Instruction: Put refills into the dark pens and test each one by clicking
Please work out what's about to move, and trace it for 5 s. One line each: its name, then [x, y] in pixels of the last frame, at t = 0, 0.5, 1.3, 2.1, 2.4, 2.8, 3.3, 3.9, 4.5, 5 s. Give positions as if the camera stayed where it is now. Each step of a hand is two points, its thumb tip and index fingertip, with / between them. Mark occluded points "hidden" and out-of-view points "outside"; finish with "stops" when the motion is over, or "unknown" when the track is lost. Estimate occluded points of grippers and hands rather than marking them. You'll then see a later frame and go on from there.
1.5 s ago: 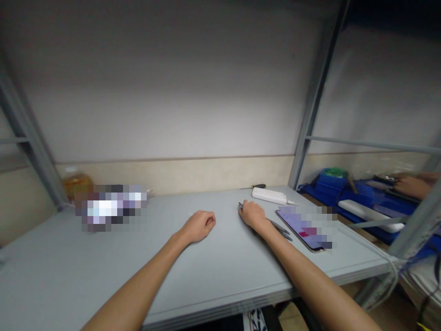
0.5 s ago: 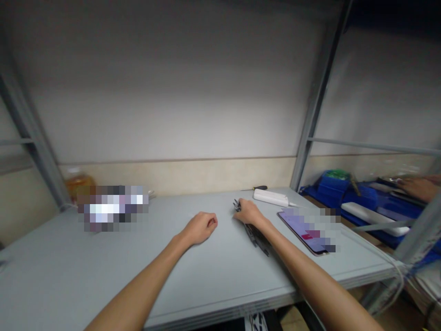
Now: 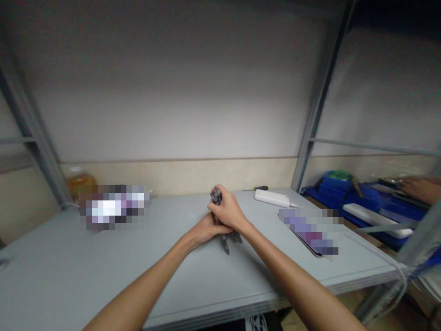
bundle of dark pens: [224, 219] [218, 211] [219, 212] [218, 209] [217, 210] [216, 211] [214, 213] [207, 218] [203, 224] [193, 227]
left hand: [231, 230]/[233, 214] [228, 224]/[229, 213] [229, 225]/[228, 211] [226, 222]/[227, 210] [225, 222]/[227, 207] [225, 220]/[223, 200] [220, 218]/[222, 199] [215, 218]/[214, 222] [215, 223]/[209, 216] [201, 224]/[199, 218]
right hand: [212, 204]/[212, 198] [209, 202]/[214, 190] [207, 203]/[215, 188] [205, 206]/[211, 190] [204, 210]/[210, 192] [204, 214]/[209, 192] [203, 210]/[206, 198] [206, 208]/[208, 203] [209, 208]/[211, 209] [206, 208]/[207, 208]

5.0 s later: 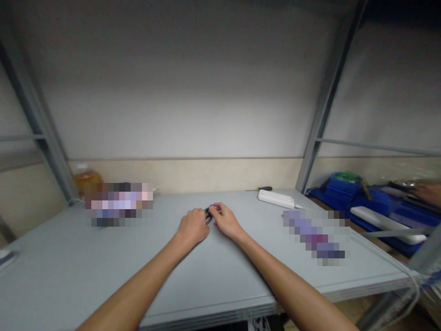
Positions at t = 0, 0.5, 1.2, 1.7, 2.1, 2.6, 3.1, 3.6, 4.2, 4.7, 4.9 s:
bundle of dark pens: [196, 225] [164, 224] [161, 226] stops
dark click pen: hidden hidden hidden hidden hidden [178, 233] [215, 220] [218, 220] [221, 216] [229, 212] [224, 214]
left hand: [204, 223]/[202, 217] [174, 222]/[167, 222] unknown
right hand: [210, 207]/[210, 207] [208, 215]/[210, 205] [190, 236]/[183, 221] [182, 229]/[180, 224] [181, 230]/[179, 221] [196, 228]/[191, 226] [229, 216]/[224, 216] [227, 219]/[225, 218] [228, 217]/[227, 219] [238, 209]/[237, 216] [236, 210]/[236, 220]

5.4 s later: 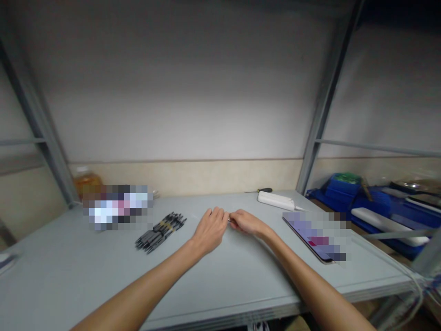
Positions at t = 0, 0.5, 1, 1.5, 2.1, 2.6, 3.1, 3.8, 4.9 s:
dark click pen: [227, 220] [224, 222] [226, 221] [222, 218] [222, 212] [222, 210] [220, 210] [223, 205] [220, 202]
left hand: [219, 224]/[224, 223] [217, 222]/[218, 224] [221, 221]/[220, 227] [215, 213]/[217, 220] [211, 207]/[210, 217] [210, 205]/[208, 216] [207, 204]/[199, 217] [212, 207]/[209, 205] [199, 200]/[199, 213]
right hand: [229, 215]/[231, 229] [225, 217]/[229, 225] [232, 214]/[237, 223] [228, 219]/[229, 218] [231, 214]/[230, 210] [235, 209]/[234, 207] [235, 210]/[235, 207] [238, 206]/[239, 204] [249, 197]/[248, 194]

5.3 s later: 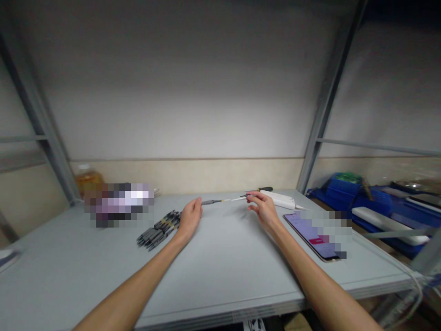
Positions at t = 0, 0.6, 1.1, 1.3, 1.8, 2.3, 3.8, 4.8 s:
dark click pen: [220, 200] [221, 201] [223, 205] [224, 206] [223, 206] [224, 206] [225, 208] [225, 210]
left hand: [201, 198]/[200, 210] [202, 198]/[201, 211] [210, 202]/[208, 211] [213, 205]/[210, 207] [211, 204]/[208, 207] [211, 204]/[208, 207] [215, 209]/[212, 210] [212, 211]/[215, 219]
right hand: [247, 196]/[247, 194] [245, 198]/[245, 195] [236, 203]/[236, 206] [238, 198]/[241, 216] [237, 200]/[239, 214] [237, 202]/[237, 214] [237, 204]/[244, 213] [236, 205]/[241, 215]

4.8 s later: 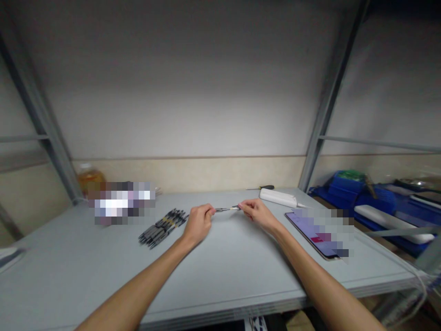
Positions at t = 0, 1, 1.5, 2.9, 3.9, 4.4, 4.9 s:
dark click pen: [227, 209] [248, 207] [245, 203] [244, 203] [246, 208] [270, 225] [283, 226]
left hand: [214, 210]/[217, 218] [224, 219]/[220, 227] [217, 218]/[214, 225] [215, 219]/[213, 225] stops
right hand: [237, 204]/[243, 214] [248, 181]/[253, 191] [250, 176]/[252, 188] [246, 180]/[251, 188] [241, 191]/[237, 192] [264, 218]/[264, 214] [275, 219]/[277, 214]

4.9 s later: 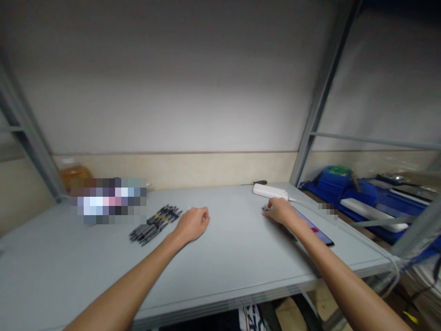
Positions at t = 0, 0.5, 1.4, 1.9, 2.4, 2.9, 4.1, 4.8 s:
dark click pen: [274, 220] hidden hidden [285, 223] stops
dark click pen: hidden hidden hidden [188, 219] [214, 215] [218, 214] [219, 214] [218, 207]
left hand: [208, 217]/[207, 220] [207, 217]/[207, 220] [180, 212]/[185, 209] [195, 212]/[202, 209] [214, 215]/[214, 210] [216, 213]/[216, 216] [214, 207]/[214, 220] [208, 202]/[206, 207]
right hand: [266, 213]/[269, 208] [278, 208]/[275, 206] [249, 208]/[250, 205] [225, 215]/[221, 210] [218, 215]/[220, 217] [221, 216]/[222, 216] [224, 211]/[229, 214] [225, 210]/[226, 207]

